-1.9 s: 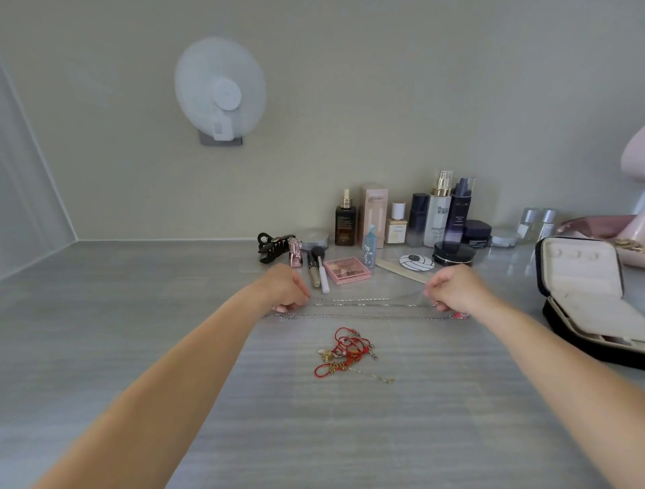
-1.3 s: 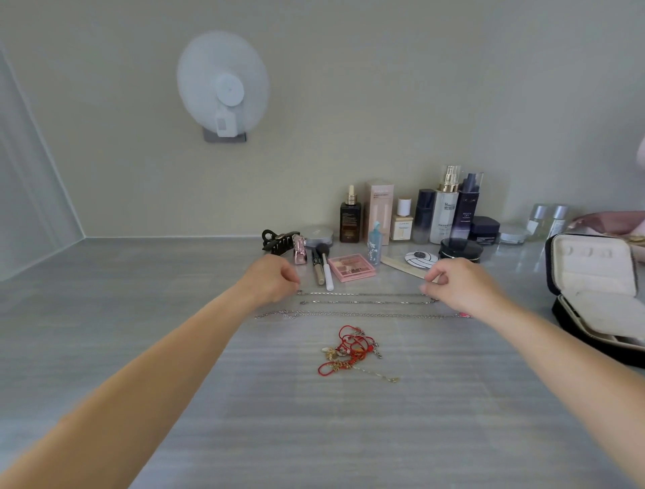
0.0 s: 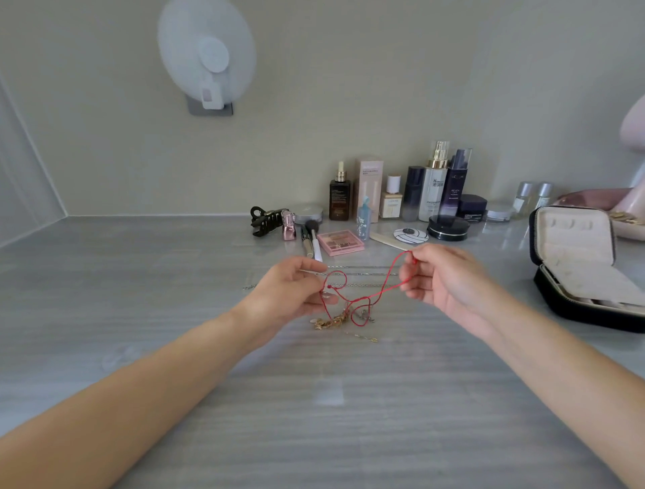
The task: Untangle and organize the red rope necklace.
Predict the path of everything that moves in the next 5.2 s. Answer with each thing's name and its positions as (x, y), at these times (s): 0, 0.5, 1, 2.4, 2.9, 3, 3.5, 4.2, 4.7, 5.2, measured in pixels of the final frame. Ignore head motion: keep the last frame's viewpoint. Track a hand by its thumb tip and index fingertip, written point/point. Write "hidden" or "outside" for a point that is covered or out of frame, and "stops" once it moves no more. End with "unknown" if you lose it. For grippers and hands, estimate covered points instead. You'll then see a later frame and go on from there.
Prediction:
red cord necklace: (363, 299) (361, 313) (354, 288) (396, 256) (390, 328) (391, 332) (393, 331) (376, 319) (378, 328) (378, 329)
thin silver necklace: (365, 317) (365, 317) (365, 317) (365, 317) (365, 317) (365, 317) (365, 317) (353, 310) stops
gold necklace: (326, 323) (326, 323) (326, 323) (326, 323) (325, 322) (326, 322) (329, 323) (320, 315) (343, 322) (338, 323)
left hand: (320, 281)/(328, 271) (335, 271)/(339, 260) (322, 247)/(320, 239) (330, 303)/(337, 295) (341, 289)/(349, 286) (345, 289)/(353, 286) (345, 292)/(349, 278) (311, 259)/(322, 251) (356, 292)/(354, 299) (348, 296)/(341, 290)
right hand: (407, 255)/(403, 262) (366, 289)/(377, 299) (364, 281)/(363, 291) (484, 194)/(488, 183) (409, 314)/(422, 315) (399, 315)/(410, 314) (380, 264)/(378, 277) (414, 256)/(416, 266) (411, 245)/(410, 257) (408, 250)/(408, 261)

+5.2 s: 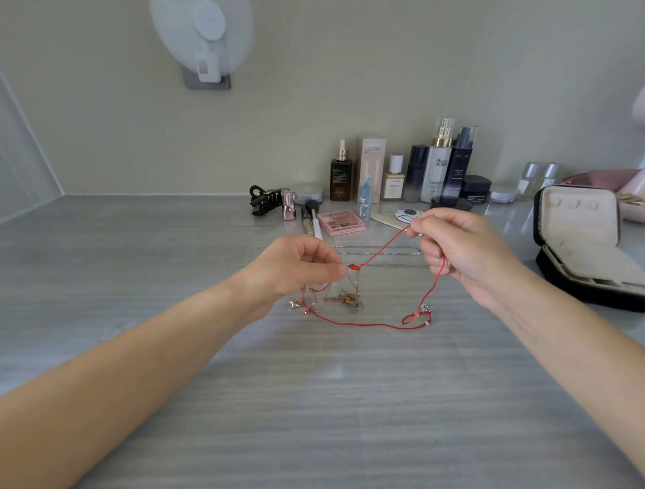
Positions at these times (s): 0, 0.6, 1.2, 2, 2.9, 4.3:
thin silver necklace: (356, 286) (352, 284) (349, 283) (352, 292) hidden (309, 260)
gold necklace: (338, 299) (320, 278) (308, 242) (286, 269) (294, 298) (294, 298)
left hand: (348, 273)/(341, 266) (313, 207)/(314, 216) (278, 160)/(274, 169) (247, 148)/(240, 154) (357, 286)/(345, 283) (312, 207)/(309, 222)
right hand: (410, 227)/(410, 238) (409, 239)/(408, 250) (413, 248)/(415, 255) (416, 279)/(424, 290) (368, 281)/(374, 286) (359, 275)/(373, 259)

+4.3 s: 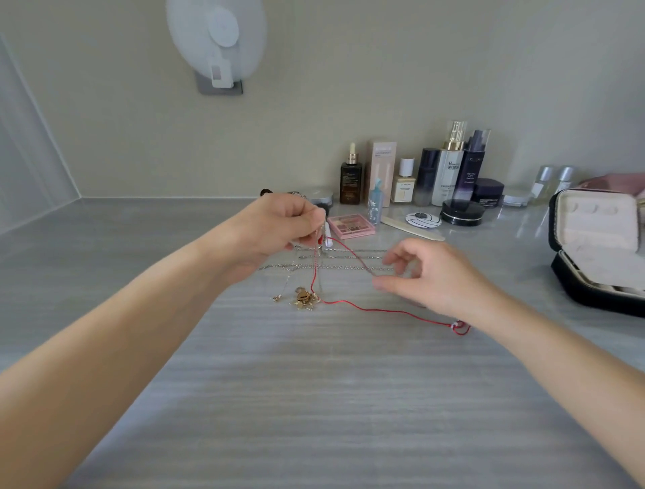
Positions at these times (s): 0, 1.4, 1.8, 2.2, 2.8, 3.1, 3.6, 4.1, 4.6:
red cord necklace: (378, 308) (387, 313) (390, 313) (391, 314) (385, 310) (380, 308) (398, 313) stops
thin silver necklace: (321, 264) (369, 271) (375, 273) (368, 276) (360, 272) (365, 275) (390, 263) (393, 258) (387, 265)
left hand: (324, 212)/(321, 227) (364, 265)/(365, 271) (373, 258)/(370, 268) (372, 261)/(369, 275) (359, 258)/(358, 276) (363, 258)/(360, 280) (376, 285)/(386, 286) (365, 277)/(379, 285) (369, 275)/(377, 278)
right hand: (370, 280)/(384, 264) (380, 243)/(381, 249) (378, 246)/(374, 253) (379, 246)/(377, 256) (361, 271)/(372, 259) (367, 266)/(371, 274) (389, 236)/(389, 245) (402, 238)/(398, 233) (398, 252)/(391, 248)

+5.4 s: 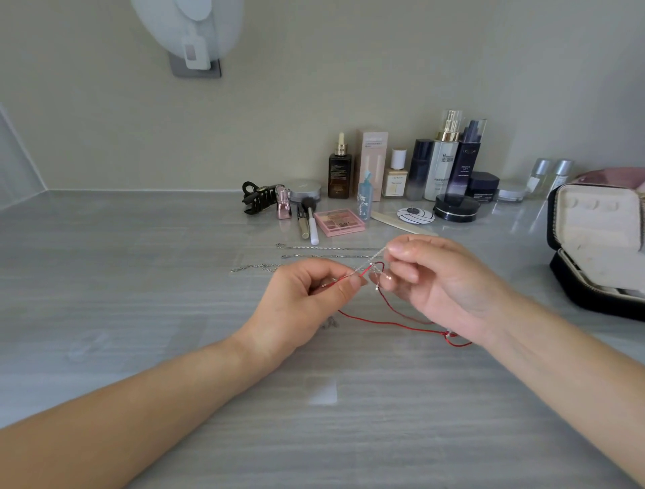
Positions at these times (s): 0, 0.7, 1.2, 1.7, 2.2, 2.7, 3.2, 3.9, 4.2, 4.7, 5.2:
red cord necklace: (393, 319) (395, 316) (401, 321) (401, 321) (401, 322) (394, 320) (392, 319) (363, 321) (386, 319) stops
thin silver necklace: (374, 262) (373, 252) (377, 245) (377, 275) (376, 279) (370, 258) (368, 275) (364, 283) (371, 279) (365, 272) (367, 273)
left hand: (356, 277)/(362, 288) (349, 275)/(356, 283) (378, 303)/(379, 283) (376, 282)/(380, 282) (382, 294)/(381, 297) (372, 282)/(372, 288) (365, 279)/(367, 286) (361, 279)/(367, 290) (364, 279)/(369, 290) (357, 269)/(360, 263) (354, 272)/(358, 277)
right hand: (377, 259)/(393, 262) (393, 243)/(386, 243) (384, 242)/(375, 245) (383, 236)/(371, 242) (376, 236)/(370, 243) (395, 224)/(390, 230) (370, 264)/(368, 265) (372, 279)/(367, 284) (375, 276)/(373, 280) (364, 269)/(363, 273) (363, 265)/(362, 271)

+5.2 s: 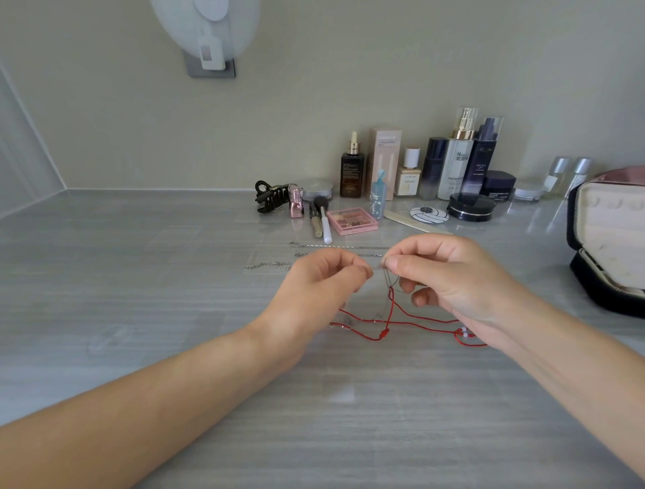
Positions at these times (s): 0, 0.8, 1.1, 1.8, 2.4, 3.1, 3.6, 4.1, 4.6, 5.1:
red cord necklace: (400, 320) (398, 319) (398, 323) (392, 317) (397, 316) (407, 318) (400, 323) (388, 321) (376, 322) (387, 323)
thin silver necklace: (384, 270) (380, 278) (377, 277) (367, 257) (390, 230) (383, 263) (381, 256) (359, 276) (362, 267) (368, 276)
left hand: (371, 270)/(376, 274) (370, 262)/(373, 272) (370, 263)/(374, 274) (351, 233)/(343, 262) (347, 239)/(347, 248) (357, 259)/(358, 264) (355, 253)/(356, 258) (350, 239)/(354, 238) (341, 232)/(365, 239) (336, 236)/(342, 244)
right hand: (380, 263)/(379, 268) (379, 270)/(380, 274) (377, 266)/(378, 275) (392, 259)/(409, 260) (430, 225)/(446, 239) (391, 248)/(390, 256) (384, 255)/(373, 273) (365, 282)/(376, 281) (361, 278)/(373, 268) (370, 268)/(365, 275)

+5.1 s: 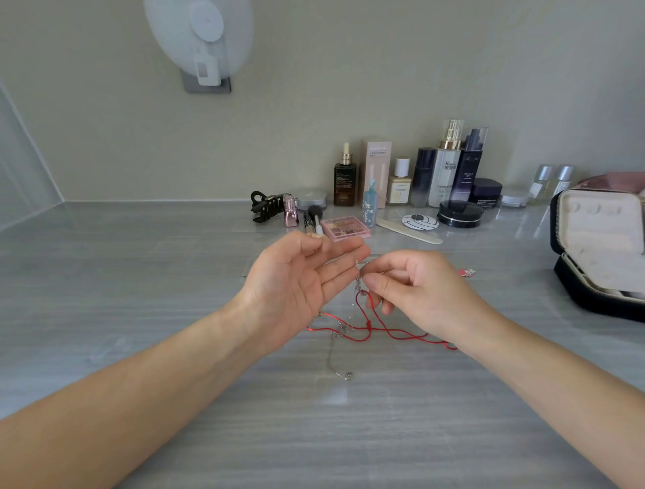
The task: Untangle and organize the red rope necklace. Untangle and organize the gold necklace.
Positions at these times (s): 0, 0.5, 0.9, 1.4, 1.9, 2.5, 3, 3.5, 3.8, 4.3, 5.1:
red cord necklace: (375, 327) (384, 325) (384, 325) (384, 325) (384, 325) (418, 312) (408, 318) (407, 333) (398, 332) stops
thin silver necklace: (359, 282) (356, 299) (352, 304) (401, 259) (390, 226) (393, 198) (418, 181) (428, 157) (428, 118) (430, 139) (358, 269)
left hand: (327, 245)/(333, 253) (322, 240)/(330, 249) (323, 235)/(326, 238) (345, 257)/(347, 261) (400, 255)/(414, 245) (420, 250)/(429, 249) (407, 287)/(409, 291) (387, 311)/(381, 307) (432, 234)/(405, 197) (377, 166)/(388, 183) (295, 269)/(287, 282)
right hand: (361, 275)/(356, 281) (356, 293)/(348, 291) (347, 301)/(346, 302) (404, 241)/(402, 244) (392, 228)/(391, 225) (408, 172)/(403, 175) (434, 136)/(430, 137) (436, 79)/(434, 72) (432, 34)/(428, 29) (479, 91)/(474, 86) (419, 269)/(430, 280)

